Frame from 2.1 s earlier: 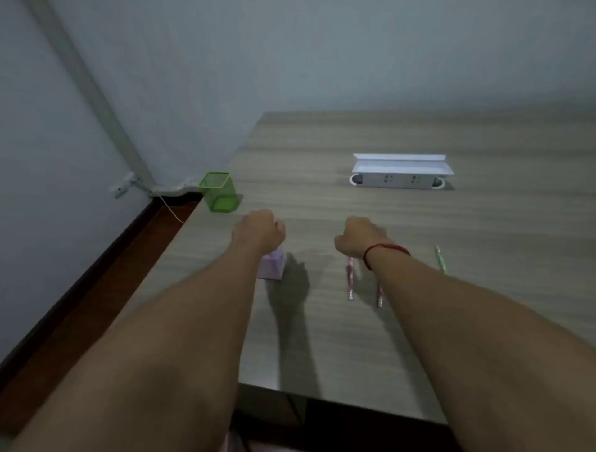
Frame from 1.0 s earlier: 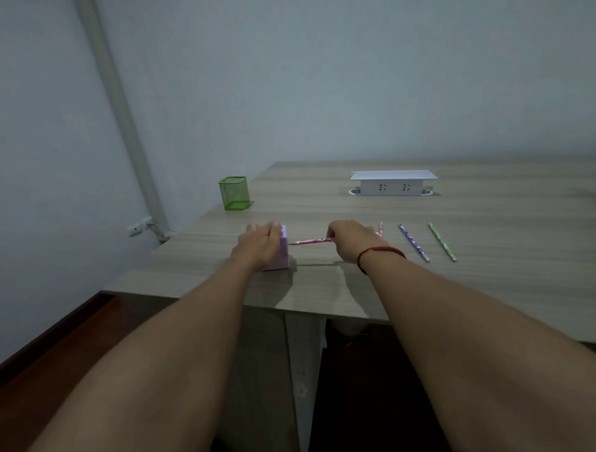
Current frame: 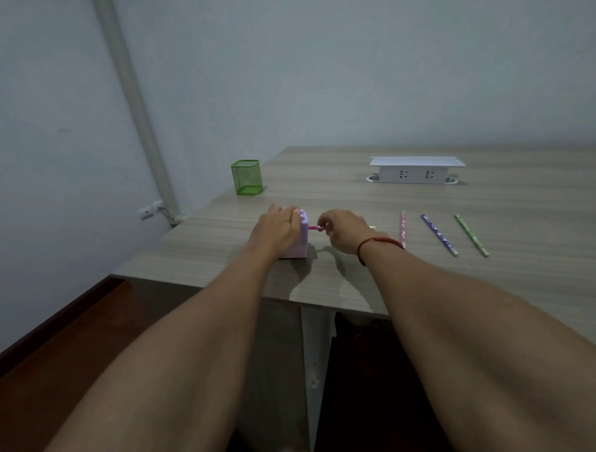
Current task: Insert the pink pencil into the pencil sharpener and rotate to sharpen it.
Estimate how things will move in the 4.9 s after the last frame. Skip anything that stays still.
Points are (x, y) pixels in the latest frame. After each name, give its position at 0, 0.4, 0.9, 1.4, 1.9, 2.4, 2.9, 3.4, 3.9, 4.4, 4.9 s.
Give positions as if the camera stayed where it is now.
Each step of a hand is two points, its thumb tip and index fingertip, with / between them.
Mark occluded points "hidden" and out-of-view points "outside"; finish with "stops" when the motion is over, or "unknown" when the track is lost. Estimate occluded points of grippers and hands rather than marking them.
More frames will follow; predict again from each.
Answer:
lilac crank pencil sharpener: (298, 236) (295, 235) (289, 235) (280, 236) (280, 235) stops
left hand: (292, 209)/(298, 212) (289, 210)/(297, 213) (252, 212)/(257, 213) (261, 248)/(266, 253) (250, 225)/(257, 219) (250, 214)/(259, 205) (262, 259)/(263, 256) (265, 255)/(265, 251) (254, 220)/(262, 216) (252, 238)/(260, 231) (264, 253)/(267, 249)
right hand: (332, 228)/(319, 226) (328, 227)/(317, 228) (302, 244)/(297, 202) (281, 253)/(276, 214) (279, 251)/(277, 217) (280, 249)/(278, 216) (280, 238)/(280, 217) (275, 254)/(278, 215) (278, 252)/(279, 215) (279, 240)/(283, 214) (274, 248)/(277, 217)

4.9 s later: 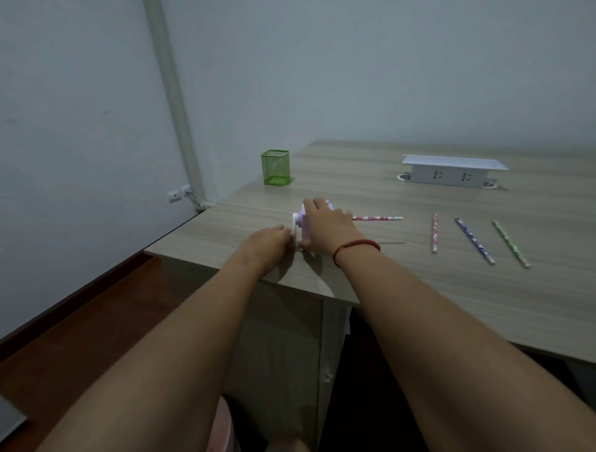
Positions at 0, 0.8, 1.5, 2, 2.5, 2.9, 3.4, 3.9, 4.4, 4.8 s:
left hand: (291, 244)/(294, 240) (285, 194)/(291, 192) (279, 219)/(284, 217) (292, 244)/(292, 239) (286, 230)/(287, 229) (283, 199)/(287, 200) (288, 219)/(287, 221) (288, 239)/(288, 239) (287, 221)/(288, 219) (285, 191)/(288, 190)

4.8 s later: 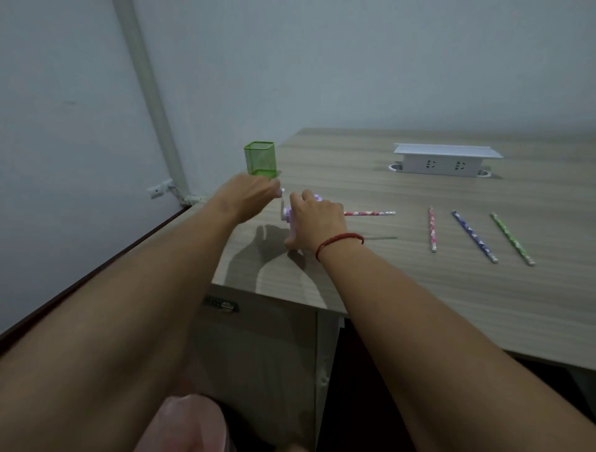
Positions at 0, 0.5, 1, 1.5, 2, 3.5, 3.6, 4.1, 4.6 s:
left hand: (270, 190)/(273, 188) (277, 235)/(279, 229) (280, 245)/(280, 242) (272, 212)/(270, 214) (272, 211)/(270, 218) (277, 239)/(277, 237) (278, 238)/(280, 233) (271, 187)/(274, 186) (275, 237)/(278, 233)
right hand: (287, 237)/(295, 199) (291, 230)/(298, 198) (289, 235)/(293, 197) (289, 238)/(297, 199) (287, 232)/(295, 196) (282, 232)/(293, 197) (282, 232)/(292, 198) (285, 218)/(295, 195) (284, 228)/(294, 189)

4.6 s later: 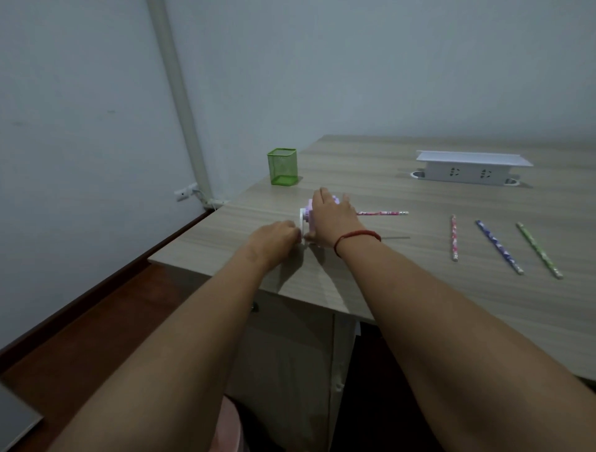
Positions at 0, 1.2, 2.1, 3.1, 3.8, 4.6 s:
left hand: (296, 240)/(299, 237) (294, 241)/(298, 237) (290, 219)/(295, 217) (282, 202)/(291, 204) (295, 235)/(299, 233) (302, 194)/(303, 195)
right hand: (305, 232)/(315, 194) (307, 225)/(316, 197) (307, 229)/(317, 197) (307, 225)/(314, 196) (306, 225)/(313, 197) (346, 205)/(339, 201)

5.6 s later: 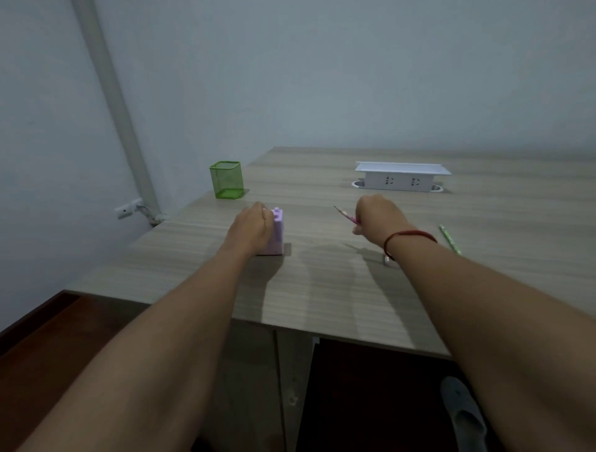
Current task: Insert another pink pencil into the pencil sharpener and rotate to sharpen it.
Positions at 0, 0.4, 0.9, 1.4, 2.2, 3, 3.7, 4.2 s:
lilac crank pencil sharpener: (274, 233) (289, 239) (290, 237) (288, 238) (289, 246) (289, 246) (288, 245) (271, 249)
pink patterned pencil: (356, 221) (353, 256) (353, 266) stops
pink patterned pencil: (386, 259) (386, 259) (389, 256) (373, 238) (349, 247) (339, 250) (333, 248) (327, 245)
left hand: (263, 209)/(264, 221) (278, 214)/(280, 221) (278, 212)/(281, 220) (278, 210)/(278, 221) (278, 217)/(278, 230) (278, 218)/(279, 229) (280, 213)/(278, 224) (253, 259)/(259, 262)
right hand: (355, 229)/(361, 219) (347, 237)/(354, 233) (378, 233)/(380, 230) (388, 238)/(382, 236) (368, 237)/(356, 236) (341, 232)/(338, 234) (331, 235)/(325, 231) (278, 266)/(263, 215)

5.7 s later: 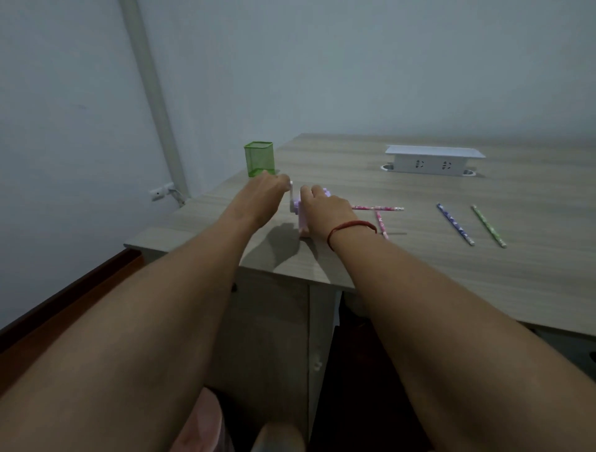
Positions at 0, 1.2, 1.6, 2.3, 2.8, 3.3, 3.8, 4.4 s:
left hand: (276, 185)/(284, 184) (281, 213)/(284, 212) (277, 187)/(284, 187) (285, 231)/(288, 230) (283, 214)/(284, 214) (279, 185)/(281, 186) (285, 222)/(287, 219) (287, 218)/(285, 217)
right hand: (302, 216)/(305, 192) (296, 233)/(298, 196) (300, 226)/(301, 195) (298, 226)/(301, 194) (298, 225)/(301, 192) (299, 227)/(306, 187) (304, 210)/(308, 189) (296, 222)/(303, 193)

